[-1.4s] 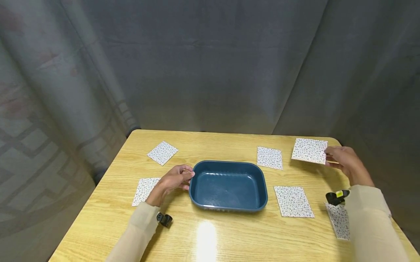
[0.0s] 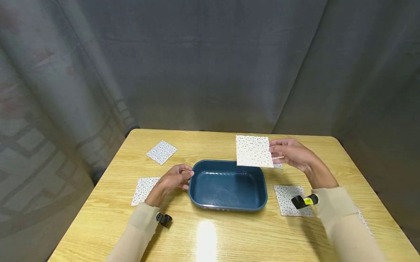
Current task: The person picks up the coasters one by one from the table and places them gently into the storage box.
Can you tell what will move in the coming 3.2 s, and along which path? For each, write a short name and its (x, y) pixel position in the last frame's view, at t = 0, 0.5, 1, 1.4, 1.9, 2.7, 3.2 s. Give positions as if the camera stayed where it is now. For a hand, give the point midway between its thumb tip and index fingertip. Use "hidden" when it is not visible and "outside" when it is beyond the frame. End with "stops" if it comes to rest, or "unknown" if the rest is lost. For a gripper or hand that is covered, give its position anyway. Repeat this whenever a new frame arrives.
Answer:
white speckled square coaster: (254, 151) (238, 168) (230, 177) (227, 185) (229, 187) stops
right hand: (273, 148) (255, 163) (247, 172) (242, 180) (241, 182) (262, 158) (274, 149)

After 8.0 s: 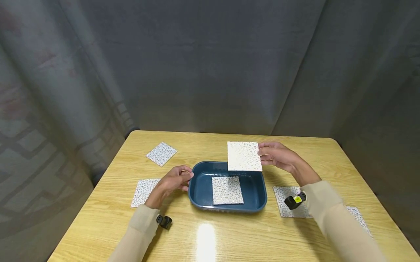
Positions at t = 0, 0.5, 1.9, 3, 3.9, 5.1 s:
white speckled square coaster: hidden (231, 176) (224, 191) stops
white speckled square coaster: (291, 201) (291, 201) (291, 201) (291, 201) (291, 201) (298, 195)

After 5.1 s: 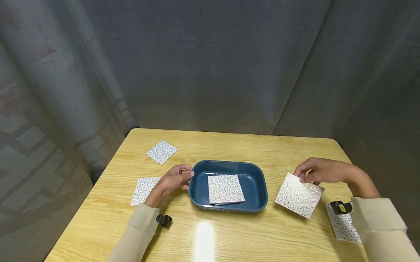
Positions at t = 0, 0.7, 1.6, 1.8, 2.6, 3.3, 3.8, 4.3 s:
white speckled square coaster: (299, 195) (274, 174) (234, 174) (229, 179) (224, 186) stops
right hand: (304, 182) (286, 162) (251, 167) (245, 171) (239, 178) (301, 165) (337, 194) (340, 212)

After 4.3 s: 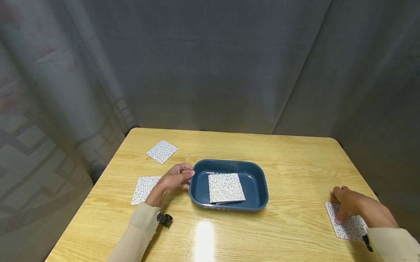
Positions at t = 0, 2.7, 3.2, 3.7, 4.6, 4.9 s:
white speckled square coaster: (348, 222) (339, 197) (311, 175) (283, 161) (237, 174) (230, 180)
right hand: (340, 211) (345, 185) (323, 163) (300, 155) (253, 168) (245, 174)

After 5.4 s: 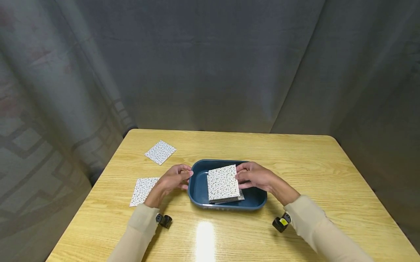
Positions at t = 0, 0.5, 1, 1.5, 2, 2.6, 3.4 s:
left hand: (194, 174) (194, 174) (194, 174) (194, 174) (191, 174) (173, 159) (155, 144)
right hand: (237, 175) (237, 177) (241, 174) (252, 168) (267, 167) (270, 173) (266, 178)

